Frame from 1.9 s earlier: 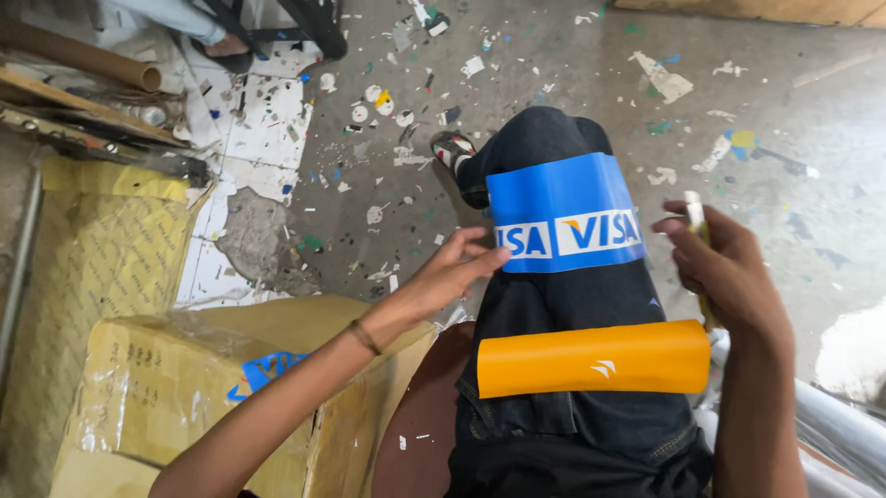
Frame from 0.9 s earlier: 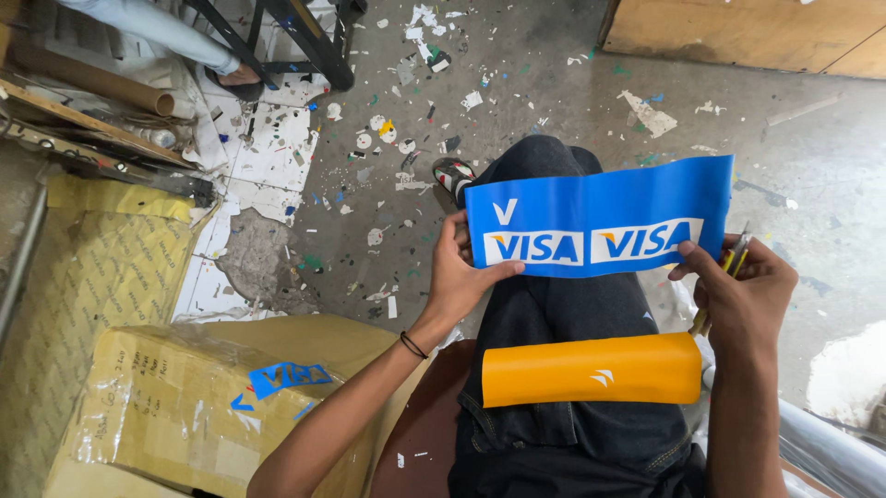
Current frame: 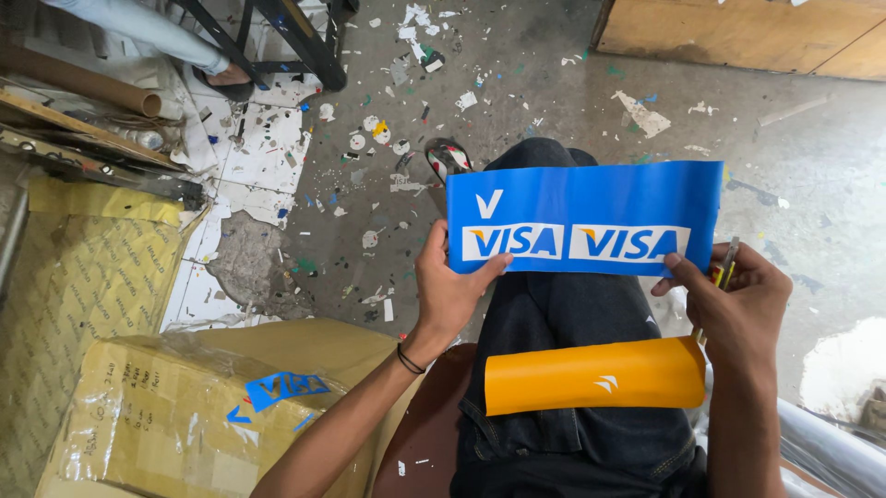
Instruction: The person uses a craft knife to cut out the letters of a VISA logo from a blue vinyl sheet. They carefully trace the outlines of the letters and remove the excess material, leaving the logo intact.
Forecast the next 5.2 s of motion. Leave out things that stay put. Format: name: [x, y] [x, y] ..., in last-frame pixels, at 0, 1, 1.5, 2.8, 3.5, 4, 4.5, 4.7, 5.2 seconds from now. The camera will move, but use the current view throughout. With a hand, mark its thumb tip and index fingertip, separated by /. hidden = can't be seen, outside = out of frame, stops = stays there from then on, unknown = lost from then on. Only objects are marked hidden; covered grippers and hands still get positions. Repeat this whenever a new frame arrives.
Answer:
blue vinyl sheet with VISA logos: [581, 220] [552, 215] [552, 220] [534, 215] [533, 212] [551, 214] [544, 212] [542, 212] [564, 245]
yellow craft knife: [720, 284] [712, 280] [643, 197] [610, 197] [692, 304] [696, 403] [711, 396] [724, 358] [635, 285]
curled orange vinyl sheet: [594, 376] [594, 376] [594, 376] [594, 376] [594, 376] [597, 396] [623, 408] stops
left hand: [506, 256]/[480, 234] [510, 264]/[475, 225] [506, 261]/[471, 218] [506, 261]/[469, 214] [487, 244]/[459, 201] [487, 246]/[462, 196] [488, 242]/[463, 191] [487, 247]/[460, 200] [547, 296]/[530, 267]
right hand: [674, 259]/[686, 258] [673, 275]/[703, 236] [590, 229]/[627, 197] [568, 223]/[617, 202] [631, 333]/[674, 283] [664, 431]/[677, 386] [690, 425]/[696, 383] [703, 369]/[709, 349] [618, 284]/[623, 282]

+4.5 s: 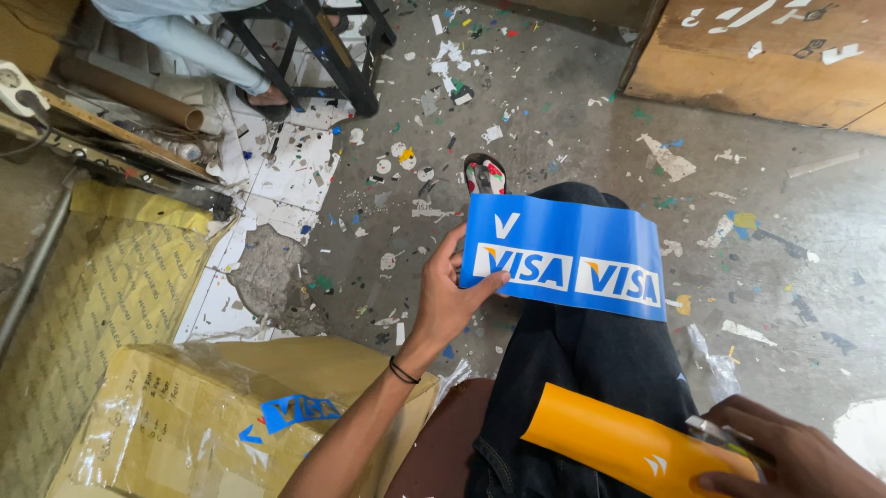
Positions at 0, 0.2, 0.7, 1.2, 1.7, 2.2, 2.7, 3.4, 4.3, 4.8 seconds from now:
blue vinyl sheet with VISA logos: [570, 253] [569, 253] [594, 294] [599, 284] [599, 279] stops
yellow craft knife: [727, 440] [742, 402] [654, 325] [685, 342] [665, 334] [674, 325] [672, 318] stops
left hand: [508, 273]/[485, 220] [506, 277]/[481, 229] [564, 329]/[547, 298] [568, 319]/[541, 287] [552, 318]/[525, 256] [600, 336]/[624, 293] stops
right hand: [705, 469]/[711, 425] [721, 412]/[726, 392] [637, 322]/[642, 320] [661, 327]/[665, 325] [646, 325]/[639, 319] [639, 311]/[649, 311] [633, 305]/[646, 305] stops

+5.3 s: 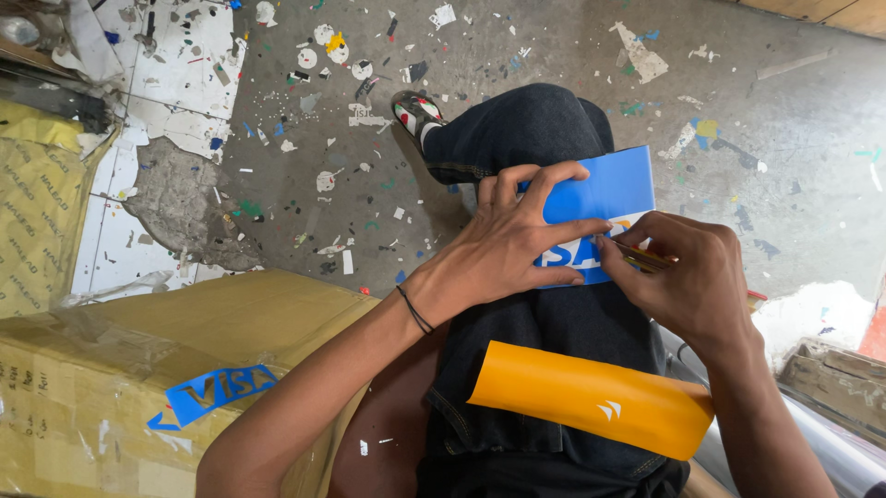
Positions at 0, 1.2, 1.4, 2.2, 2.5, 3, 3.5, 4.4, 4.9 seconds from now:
yellow craft knife: [653, 260] [669, 242] [667, 245] [667, 248] [667, 247] [672, 249] [678, 238] stops
right hand: [608, 246]/[624, 245] [603, 248]/[625, 250] [603, 248]/[621, 248] [592, 246]/[611, 246] stops

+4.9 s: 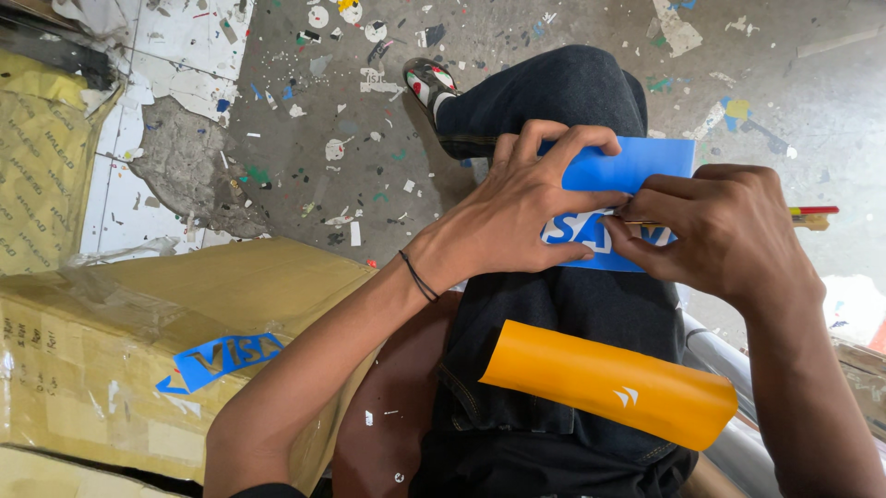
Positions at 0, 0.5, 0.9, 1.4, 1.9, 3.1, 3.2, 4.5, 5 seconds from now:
yellow craft knife: [706, 221] [711, 220] [713, 217] [712, 214] [703, 215] [711, 219] [712, 219] [700, 253] [698, 247]
right hand: [615, 227]/[637, 222] [616, 227]/[641, 229] [617, 227]/[639, 227] [617, 226]/[635, 225] [616, 227]/[633, 225] [618, 226]/[640, 229] [618, 226]/[641, 231] [648, 240]/[663, 238] [626, 228]/[644, 231]

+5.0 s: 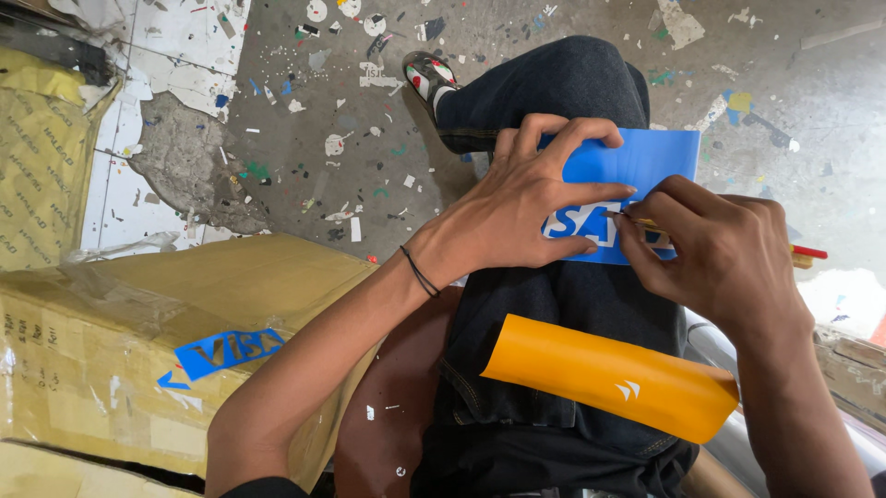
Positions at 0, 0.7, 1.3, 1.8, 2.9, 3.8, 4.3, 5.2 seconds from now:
yellow craft knife: [699, 238] [700, 240] [717, 258] [735, 270] [753, 293] [763, 305] [769, 304] [776, 303]
left hand: [587, 260]/[623, 205] [596, 258]/[621, 204] [594, 243]/[623, 204] [588, 220]/[621, 199] [584, 217]/[619, 200] [575, 210]/[617, 208] [582, 219]/[616, 207] [575, 214]/[617, 204]
right hand: [626, 220]/[644, 223] [605, 227]/[634, 227] [645, 250]/[669, 249] [661, 258]/[691, 258] [686, 279]/[715, 281] [696, 288]/[727, 291] [700, 286]/[734, 290] [703, 284]/[738, 288]

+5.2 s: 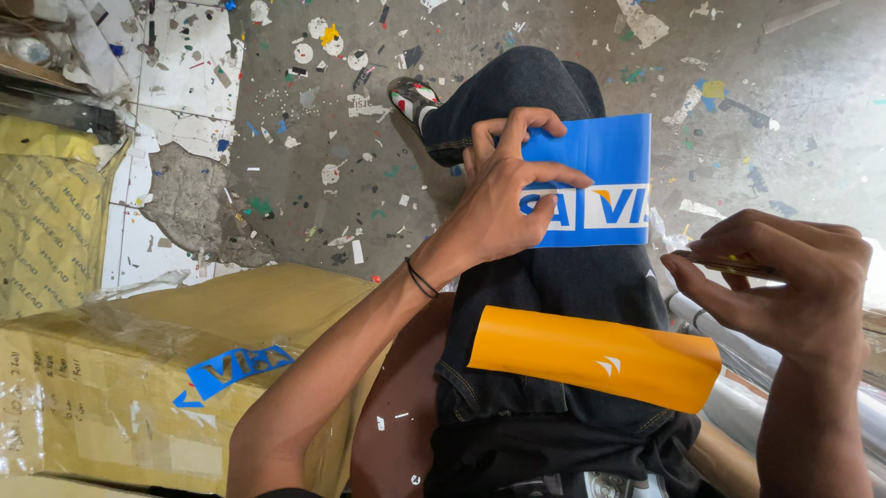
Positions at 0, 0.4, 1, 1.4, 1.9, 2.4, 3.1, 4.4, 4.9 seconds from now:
yellow craft knife: [741, 266] [748, 271] [694, 255] [672, 280] [652, 290] [651, 281] [649, 269] [715, 251] [690, 262]
left hand: [546, 206]/[582, 193] [552, 208]/[582, 193] [542, 197]/[582, 183] [590, 256]/[604, 209] [614, 287]/[604, 260] [607, 261]/[593, 245] [584, 243]/[584, 221] [398, 84]/[402, 81] [402, 92]/[405, 99]
right hand: [672, 257]/[704, 256] [681, 260]/[713, 262] [646, 240]/[664, 243] [638, 244]/[649, 255] [618, 258]/[627, 270] [618, 244]/[624, 257] [610, 235]/[614, 243] [675, 213]/[675, 210] [657, 215]/[651, 206]

